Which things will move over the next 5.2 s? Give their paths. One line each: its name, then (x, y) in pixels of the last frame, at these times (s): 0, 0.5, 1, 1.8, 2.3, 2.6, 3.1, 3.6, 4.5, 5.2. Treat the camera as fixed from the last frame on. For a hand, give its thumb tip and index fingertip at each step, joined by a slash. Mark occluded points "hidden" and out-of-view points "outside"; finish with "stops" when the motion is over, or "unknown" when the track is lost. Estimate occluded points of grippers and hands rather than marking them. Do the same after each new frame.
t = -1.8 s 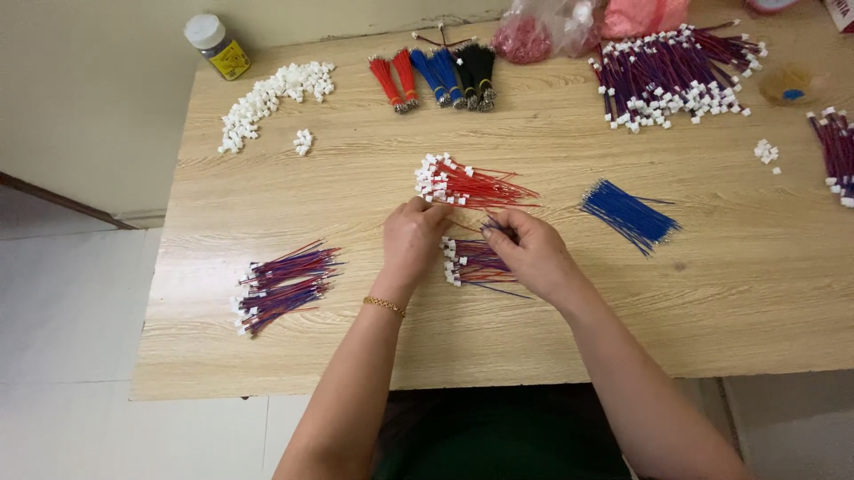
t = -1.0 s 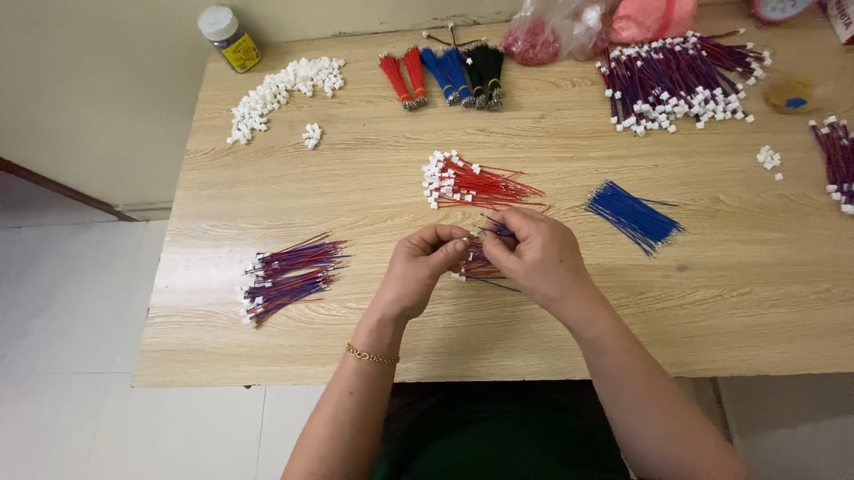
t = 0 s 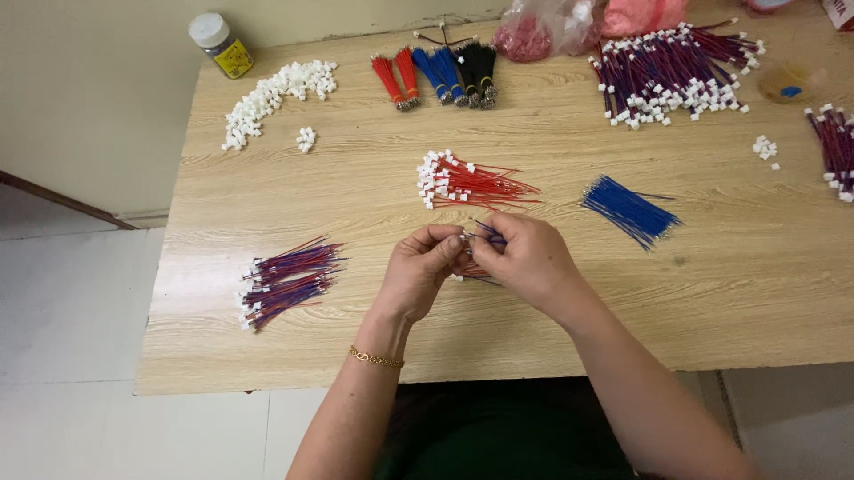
small bunch of blue wires: (491, 235) (491, 232) (493, 225) (491, 232) (501, 232) (573, 196) (520, 221) (514, 227) (499, 240) (502, 241)
red wire with white connector: hidden hidden hidden hidden hidden (468, 207) (467, 206) (469, 208) (472, 242) (478, 241)
left hand: (459, 237)/(460, 232) (461, 231)/(462, 229) (460, 227)/(463, 226) (458, 234)/(462, 232) (450, 232)/(450, 230) (441, 227)/(434, 222) (432, 213)/(430, 211) (434, 222)/(437, 209) (457, 244)/(460, 231) (466, 247)/(468, 237)
right hand: (471, 245)/(482, 245) (474, 240)/(478, 238) (476, 234)/(484, 231) (475, 243)/(480, 244) (484, 242)/(483, 239) (560, 192)/(557, 195) (504, 222)/(501, 216) (496, 230)/(493, 222) (480, 249)/(482, 244) (484, 249)/(487, 249)

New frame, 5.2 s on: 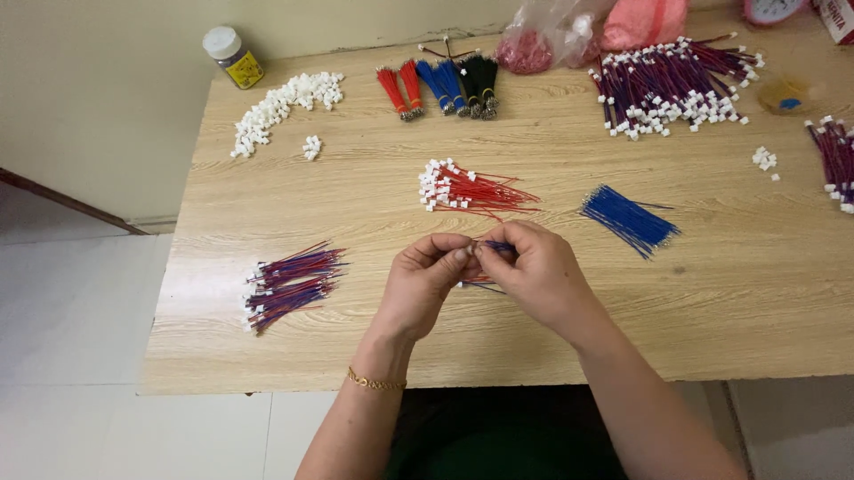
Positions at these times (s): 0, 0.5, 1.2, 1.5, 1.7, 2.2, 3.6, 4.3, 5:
small bunch of blue wires: (499, 247) (499, 252) (549, 222) (496, 225) (499, 222) (502, 220) (506, 245) (493, 256) (493, 251)
bundle of red and blue wires with white connectors: (476, 276) (476, 276) (492, 255) (480, 263) (455, 294) (284, 334) (294, 270) stops
red wire with white connector: hidden hidden hidden hidden hidden hidden (462, 231) (472, 252) (471, 253)
left hand: (464, 253)/(466, 243) (467, 254)/(469, 245) (487, 261)/(471, 222) (488, 289)/(474, 240) (447, 307)/(444, 283) (277, 347)/(283, 331) (430, 243)/(433, 239) (466, 259)/(463, 251) (456, 259)/(460, 243)
right hand: (482, 254)/(484, 254) (480, 254)/(483, 252) (534, 221)/(533, 226) (493, 230)/(489, 222) (499, 227)/(491, 218) (498, 227)/(491, 217) (496, 246)/(494, 243) (473, 258)/(470, 257) (476, 253)/(480, 253)

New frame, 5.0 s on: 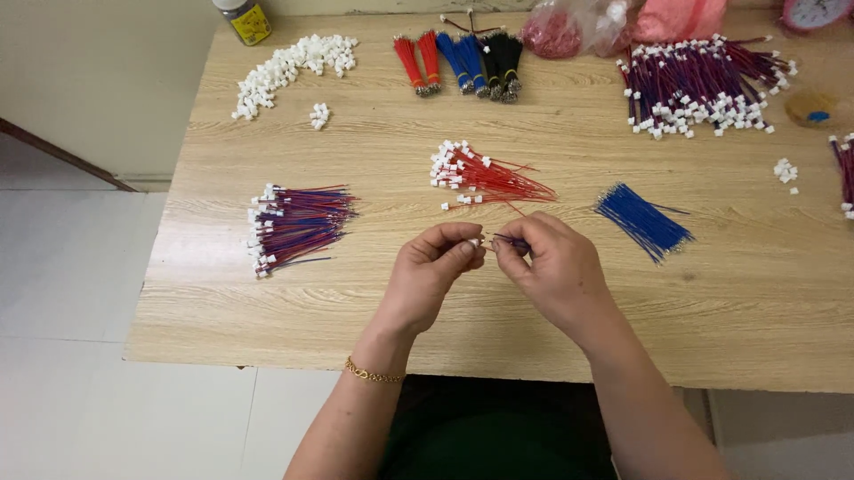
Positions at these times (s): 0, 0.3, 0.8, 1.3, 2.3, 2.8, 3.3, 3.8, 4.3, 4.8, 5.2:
small bunch of blue wires: (514, 243) (510, 247) (511, 248) (495, 244) hidden hidden hidden hidden hidden hidden hidden
red wire with white connector: (487, 243) (486, 247) (488, 246) (492, 248) (490, 225) (492, 225) (495, 224) (488, 222) (470, 252) (493, 260) (494, 261)
red wire with white connector: (479, 203) (479, 203) (479, 203) (479, 203) (479, 237) (483, 243) (487, 242) (475, 249) (471, 247) (495, 252) (496, 253)
left hand: (471, 247)/(476, 231) (468, 249)/(471, 233) (472, 250)/(471, 235) (447, 227)/(442, 214) (461, 239)/(465, 228) (465, 243)/(470, 234) (474, 243)/(478, 232) (465, 249)/(469, 241) (453, 252)/(455, 236) (458, 256)/(461, 244) (459, 257)/(462, 245)
right hand: (495, 244)/(500, 244) (492, 247)/(497, 248) (493, 249)/(499, 250) (487, 250)/(488, 246) (491, 236)/(486, 232) (491, 244)/(494, 249) (492, 244)/(499, 252) (479, 249)/(482, 250) (478, 252)/(474, 253) (624, 210)/(646, 194) (628, 208)/(633, 206)

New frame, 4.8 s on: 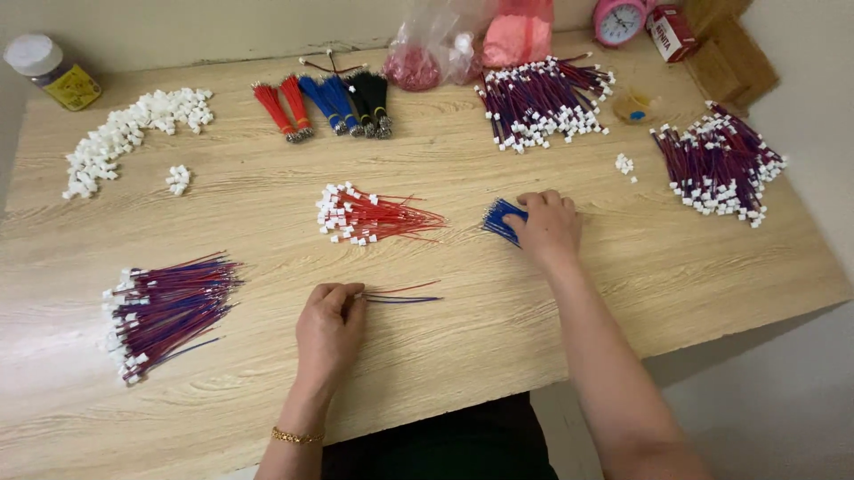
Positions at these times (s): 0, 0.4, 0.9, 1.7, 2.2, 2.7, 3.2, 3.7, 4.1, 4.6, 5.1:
thick bunch of blue wires: (511, 213) (508, 217) (534, 201) (561, 181) (444, 238) (523, 184) (516, 212) (436, 261) (428, 255) (422, 267) (418, 269)
red wire with white connector: hidden hidden hidden hidden hidden hidden hidden hidden (367, 236) (368, 262) (396, 279)
left hand: (361, 303)/(363, 290) (363, 304)/(364, 290) (361, 306)/(363, 293) (363, 307)/(363, 294) (353, 254)/(360, 229) (390, 289)/(386, 262) (425, 307)/(416, 274) (349, 252)/(342, 236) (345, 251)/(340, 247) (349, 289)/(352, 275) (375, 283)/(379, 279)
right hand: (508, 222)/(523, 204) (512, 219)/(516, 215) (529, 204)/(533, 195) (553, 182)/(551, 181) (444, 249)/(440, 247) (518, 182)/(504, 187) (514, 210)/(505, 213) (418, 268)/(427, 274) (412, 258)/(413, 266) (403, 278)/(404, 276) (402, 275)/(398, 278)

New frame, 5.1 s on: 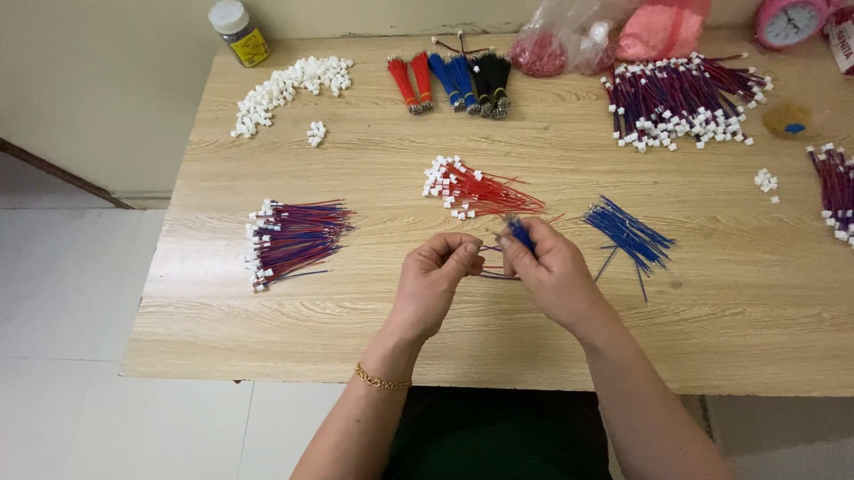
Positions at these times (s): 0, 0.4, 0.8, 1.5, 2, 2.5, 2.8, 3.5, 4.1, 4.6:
thick bunch of blue wires: (522, 236) (519, 244) (526, 232) (514, 247) (507, 248) (523, 232) (557, 210) (528, 232) (507, 249) (508, 249)
red wire with white connector: (494, 245) (492, 248) (492, 247) (488, 254) (486, 255) (487, 256) (485, 264) stops
red wire with white connector: hidden hidden hidden hidden hidden hidden hidden (471, 205) (489, 242) (482, 252)
left hand: (475, 244)/(477, 242) (477, 245)/(479, 244) (472, 244)/(476, 243) (468, 253)/(476, 237) (469, 254)/(475, 240) (463, 251)/(465, 240) (450, 239)/(449, 231) (446, 210)/(447, 206) (473, 248)/(474, 242) (463, 251)/(468, 241)
right hand: (506, 239)/(500, 241) (497, 249)/(496, 246) (503, 229)/(499, 240) (490, 249)/(497, 245) (487, 250)/(497, 249) (508, 234)/(506, 244) (550, 206)/(541, 219) (512, 227)/(512, 235) (494, 256)/(491, 254) (491, 257)/(498, 254)

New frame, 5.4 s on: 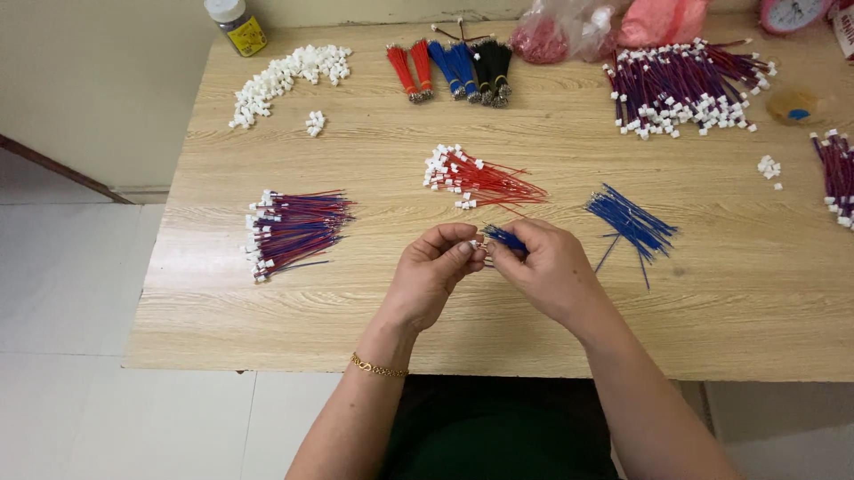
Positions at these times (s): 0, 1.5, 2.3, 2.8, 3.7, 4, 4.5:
thick bunch of blue wires: (507, 240) (573, 192) (550, 208) (519, 231) (505, 241) (503, 243) (527, 216)
red wire with white connector: hidden hidden (463, 186) (489, 220) (484, 245) (483, 246) (491, 244)
left hand: (469, 247)/(471, 232) (450, 219)/(449, 210) (438, 188)/(434, 182) (472, 238)/(472, 222) (472, 249)/(468, 232) stops
right hand: (491, 249)/(498, 249) (566, 191)/(554, 197) (534, 204)/(535, 208) (499, 235)/(502, 235) (489, 245)/(495, 247) (489, 249)/(494, 250) (509, 216)/(508, 230)

